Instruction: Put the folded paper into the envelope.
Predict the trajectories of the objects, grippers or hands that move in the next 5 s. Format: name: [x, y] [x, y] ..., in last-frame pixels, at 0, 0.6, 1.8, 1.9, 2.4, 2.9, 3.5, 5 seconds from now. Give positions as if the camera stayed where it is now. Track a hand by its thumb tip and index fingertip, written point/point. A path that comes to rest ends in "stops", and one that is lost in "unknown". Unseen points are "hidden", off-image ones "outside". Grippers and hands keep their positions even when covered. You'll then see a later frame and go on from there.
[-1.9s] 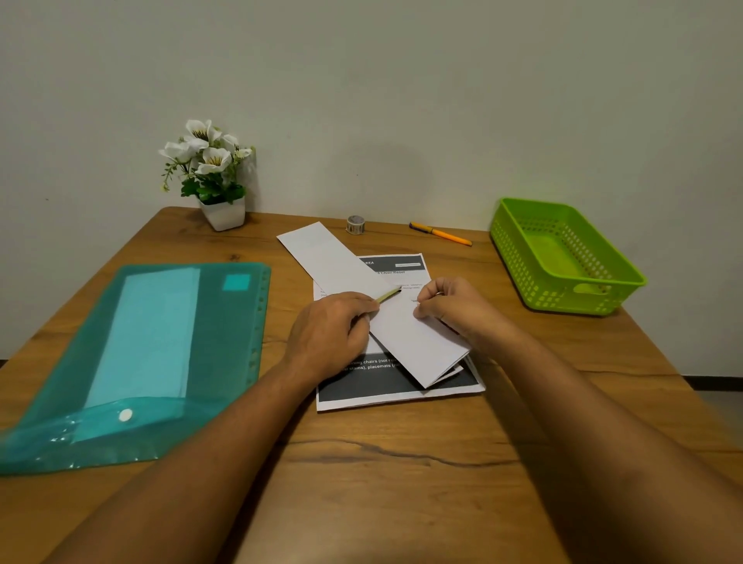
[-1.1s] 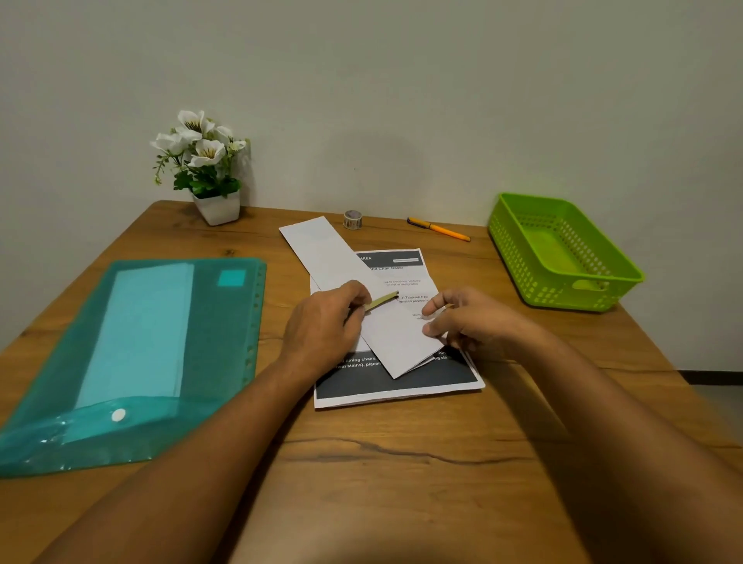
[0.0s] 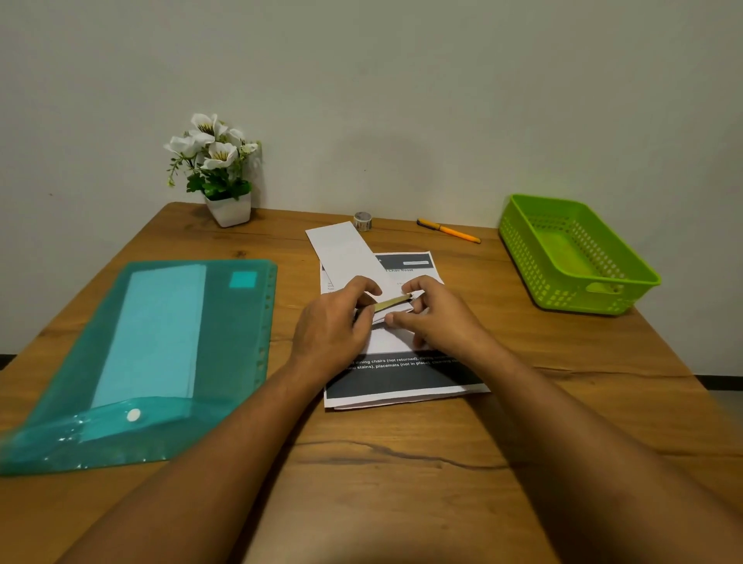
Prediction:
white envelope: [358, 266] [355, 264] [427, 112] [415, 170] [397, 232] [396, 243] [393, 247] [390, 256]
left hand: [372, 306]/[377, 288] [376, 306]/[380, 289] [385, 25]/[392, 15] [381, 103]/[385, 94] [363, 123]/[359, 119] [393, 140]/[399, 132] [388, 143]/[394, 139] [359, 134]/[362, 132]
right hand: [386, 318]/[400, 292] [395, 306]/[402, 309] [479, 59]/[474, 58] [458, 129]/[455, 125] [451, 145]/[463, 128] [416, 140]/[411, 135] [421, 148]/[418, 149] [406, 139]/[403, 143]

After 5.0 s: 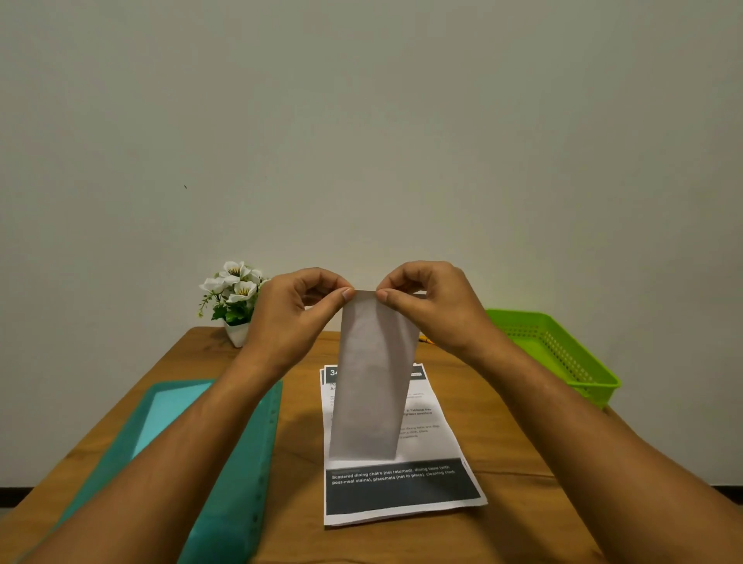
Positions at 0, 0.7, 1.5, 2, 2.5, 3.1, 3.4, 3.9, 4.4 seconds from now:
white envelope: [374, 374] [386, 371] [381, 360] [385, 431] [385, 442] [389, 448] [387, 444] stops
left hand: [348, 289]/[350, 288] [365, 289]/[368, 288] [302, 306]/[304, 308] [295, 425]/[283, 443] [294, 444]/[303, 440] [302, 458]/[304, 448] [296, 464]/[300, 451] stops
right hand: [381, 290]/[379, 293] [378, 292]/[377, 292] [400, 352]/[395, 343] [382, 401]/[374, 396] [331, 417]/[317, 410] [324, 426]/[301, 416] [315, 447]/[297, 442] [315, 421]/[307, 428] [312, 410]/[302, 415]

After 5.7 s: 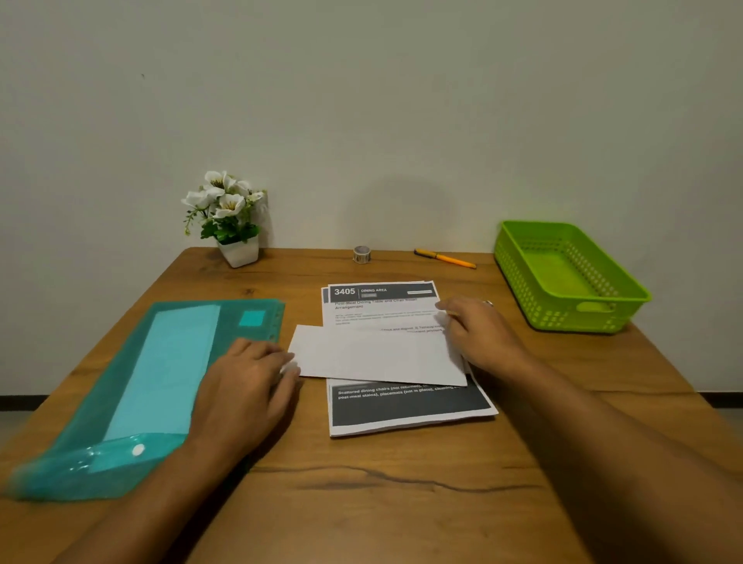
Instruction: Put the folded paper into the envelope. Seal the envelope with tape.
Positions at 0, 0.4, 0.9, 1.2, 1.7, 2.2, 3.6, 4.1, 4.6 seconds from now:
small tape roll: [361, 254] [361, 254] [365, 253] [366, 254] [389, 317] [387, 343] [380, 341] stops
left hand: [294, 368]/[288, 360] [350, 284]/[347, 284] [369, 253]/[365, 246] [370, 251]/[366, 254] [384, 321]/[384, 323] [379, 342]/[380, 348] [376, 340]/[374, 349] [375, 341]/[374, 349] [376, 342]/[380, 338]
right hand: [442, 315]/[437, 307] [450, 315]/[441, 315] [444, 314]/[440, 313] [443, 314]/[440, 314] [441, 317]/[440, 320] [401, 341]/[400, 329] [391, 343]/[392, 347] [386, 342]/[390, 343] [384, 338]/[392, 346]

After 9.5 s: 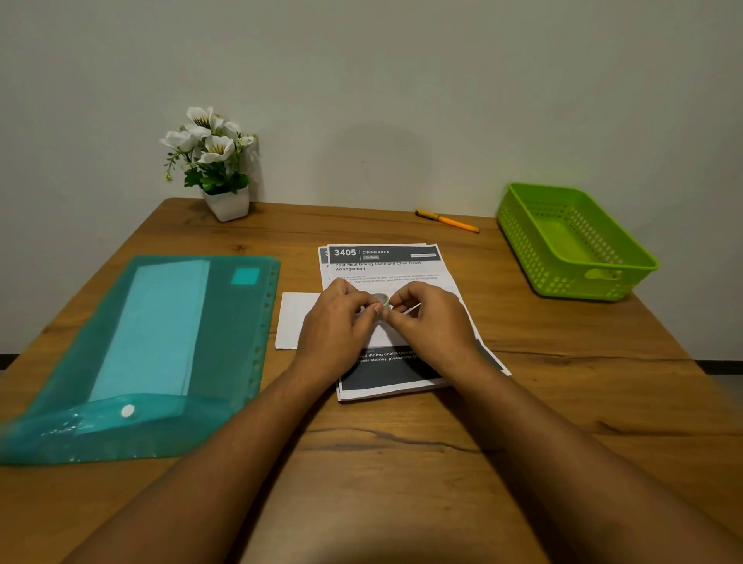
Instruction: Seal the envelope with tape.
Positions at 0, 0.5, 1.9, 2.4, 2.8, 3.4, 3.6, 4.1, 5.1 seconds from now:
small tape roll: [380, 303] [381, 305] [360, 224] stops
teal piece of tape: hidden hidden [410, 302] [417, 293] [412, 293] [407, 293] [408, 294] [472, 271] [429, 293]
left hand: [378, 300]/[378, 300] [375, 299]/[376, 299] [361, 218]/[359, 219] [412, 281]/[410, 286] [407, 305]/[412, 298] [399, 292]/[402, 303] [400, 292]/[402, 304] [420, 317]/[417, 297] [418, 312]/[412, 294]
right hand: [380, 306]/[392, 308] [399, 308]/[399, 314] [417, 305]/[415, 307] [423, 296]/[422, 300] [415, 298]/[412, 300] [411, 294]/[418, 292] [413, 293]/[417, 298] [474, 276]/[469, 285] [434, 293]/[442, 295]

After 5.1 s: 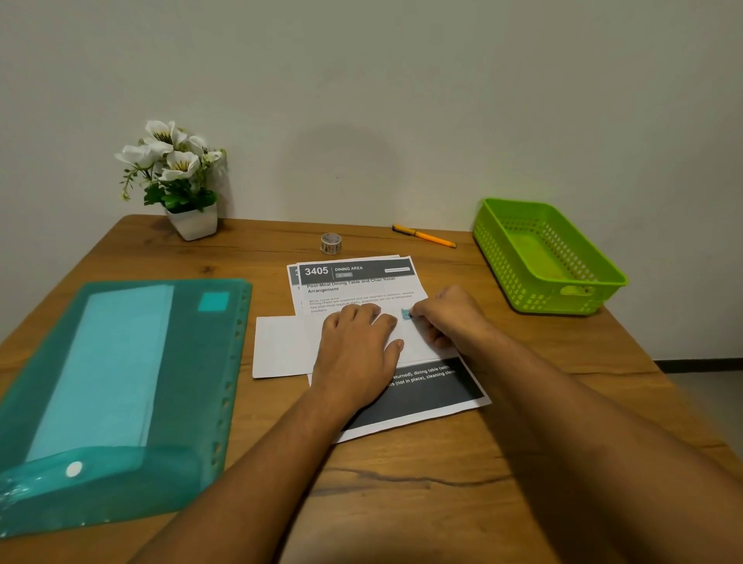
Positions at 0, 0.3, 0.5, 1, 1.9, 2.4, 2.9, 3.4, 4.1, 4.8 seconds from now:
left hand: [398, 335]/[391, 315] [398, 334]/[392, 316] [398, 334]/[392, 314] [398, 334]/[392, 316] [397, 335]/[391, 318] [397, 335]/[391, 319] [396, 335]/[390, 318] [398, 334]/[391, 318] [401, 335]/[395, 316] [283, 354]/[286, 305]
right hand: [413, 314]/[422, 316] [408, 310]/[421, 316] [423, 314]/[432, 314] [400, 302]/[429, 304] [415, 333]/[407, 321] [412, 330]/[415, 321] [410, 327]/[403, 313] [414, 324]/[419, 310] [417, 332]/[408, 319] [409, 356]/[427, 298]

